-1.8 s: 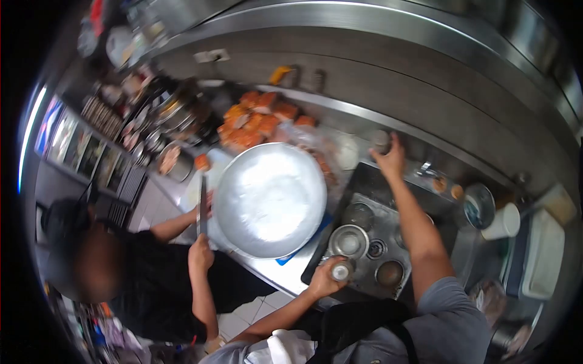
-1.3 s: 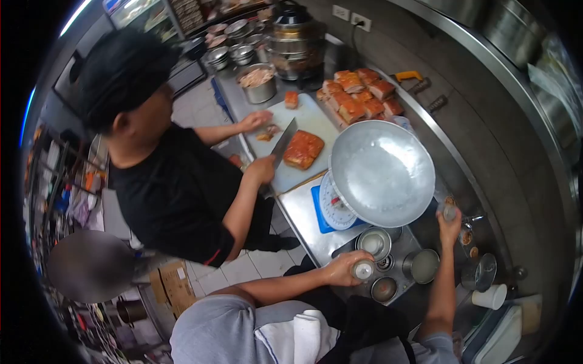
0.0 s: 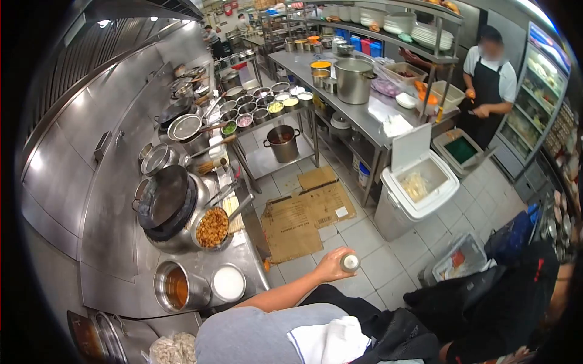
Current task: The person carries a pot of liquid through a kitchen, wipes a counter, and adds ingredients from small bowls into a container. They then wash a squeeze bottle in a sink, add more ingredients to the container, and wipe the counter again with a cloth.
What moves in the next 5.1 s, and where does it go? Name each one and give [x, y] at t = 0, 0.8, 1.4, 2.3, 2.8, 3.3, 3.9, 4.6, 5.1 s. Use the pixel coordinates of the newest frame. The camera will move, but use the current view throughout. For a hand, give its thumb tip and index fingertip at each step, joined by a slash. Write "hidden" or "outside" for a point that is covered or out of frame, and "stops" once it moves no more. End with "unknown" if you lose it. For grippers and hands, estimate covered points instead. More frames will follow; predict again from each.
seasoning shaker with cream top: [350, 262] [317, 159] [319, 102] [289, 68] [289, 74] stops
seasoning shaker with grey top: hidden hidden [354, 133] [299, 74] [293, 81] stops
green cloth: [406, 37] [406, 37] [406, 37] [406, 37] [406, 37] [406, 37] [406, 37] [399, 35] [308, 91]
left hand: [356, 271]/[354, 252] [328, 157]/[318, 148] [318, 101]/[318, 93] [292, 67]/[289, 63] [289, 75]/[288, 67] [291, 78]/[291, 74] [329, 96]/[331, 91] [326, 92]/[326, 89] [305, 89]/[304, 86]
right hand: [408, 315]/[419, 305] [382, 192]/[385, 183] [347, 129]/[352, 125] [295, 70]/[298, 67] [293, 78]/[298, 72] [338, 125]/[343, 127] [391, 115]/[397, 118] [399, 33]/[401, 32] [306, 82]/[307, 84]

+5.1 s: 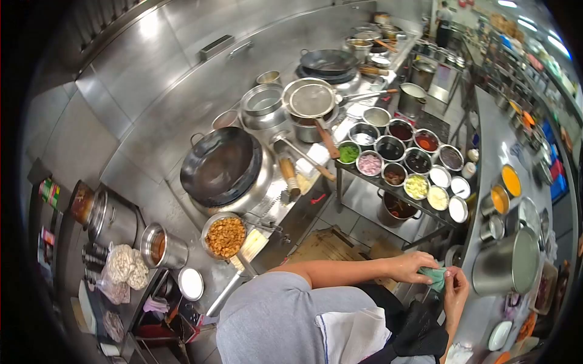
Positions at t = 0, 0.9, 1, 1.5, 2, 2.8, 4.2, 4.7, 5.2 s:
green cloth: [435, 277] [392, 241] [399, 241] [412, 219] [403, 243] [407, 236] [451, 308] [441, 240] [478, 221]
left hand: [429, 282]/[438, 268] [400, 234]/[410, 226] [403, 229]/[413, 225] [401, 207]/[405, 203] [399, 241]/[398, 235] [446, 232]/[453, 211] [326, 218]/[326, 212] [411, 207]/[457, 199] [472, 234]/[486, 209]
right hand: [447, 270]/[446, 270] [429, 194]/[409, 188] [419, 202]/[398, 196] [419, 228]/[416, 220] [407, 250]/[413, 232] [434, 230]/[418, 218] [451, 321]/[417, 318] [394, 237]/[394, 215] [452, 209]/[459, 193]

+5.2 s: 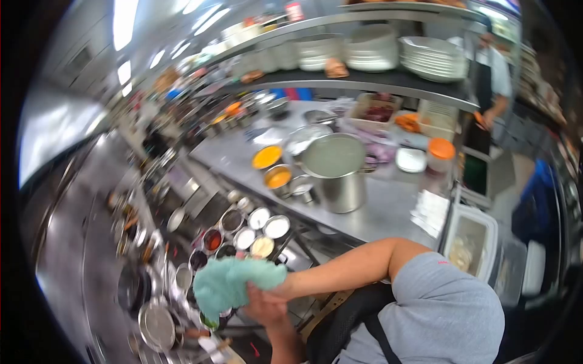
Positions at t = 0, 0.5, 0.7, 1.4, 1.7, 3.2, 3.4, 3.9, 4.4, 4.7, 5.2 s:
green cloth: [232, 284] [281, 243] [268, 224] [392, 74] stops
left hand: [248, 284]/[233, 260] [289, 224]/[265, 216] [295, 193]/[273, 193] [317, 290]/[311, 285] [317, 327]/[309, 322] outside outside [273, 350]/[264, 349] [261, 326]/[255, 324] [255, 282]/[251, 281] [276, 170]/[280, 172]
right hand: [236, 284]/[225, 273] [317, 225]/[298, 220] [339, 183]/[320, 176] [394, 98]/[389, 90] [324, 216]/[321, 218] [304, 324]/[302, 321] [326, 297]/[324, 295] [340, 277]/[339, 274] [352, 250]/[353, 250] [375, 171]/[372, 173] [381, 153]/[374, 157]

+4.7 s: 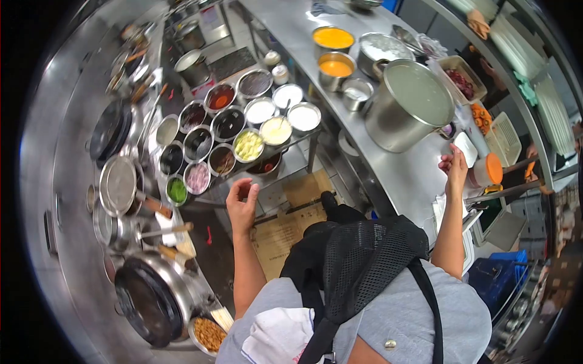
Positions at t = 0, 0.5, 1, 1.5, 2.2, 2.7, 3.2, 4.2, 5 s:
large steel stockpot: [409, 105] [409, 105] [408, 105] [411, 114] [372, 129] [289, 252] outside outside outside
left hand: [255, 183]/[251, 179] [354, 61]/[355, 65] [386, 53]/[391, 60] [377, 65]/[382, 68] [305, 121]/[312, 124] [241, 345]/[244, 331] outside unknown
right hand: [457, 148]/[448, 144] [462, 130]/[453, 127] [465, 123]/[456, 118] [464, 117]/[455, 115] [426, 99]/[414, 102] [305, 174]/[294, 191] outside unknown

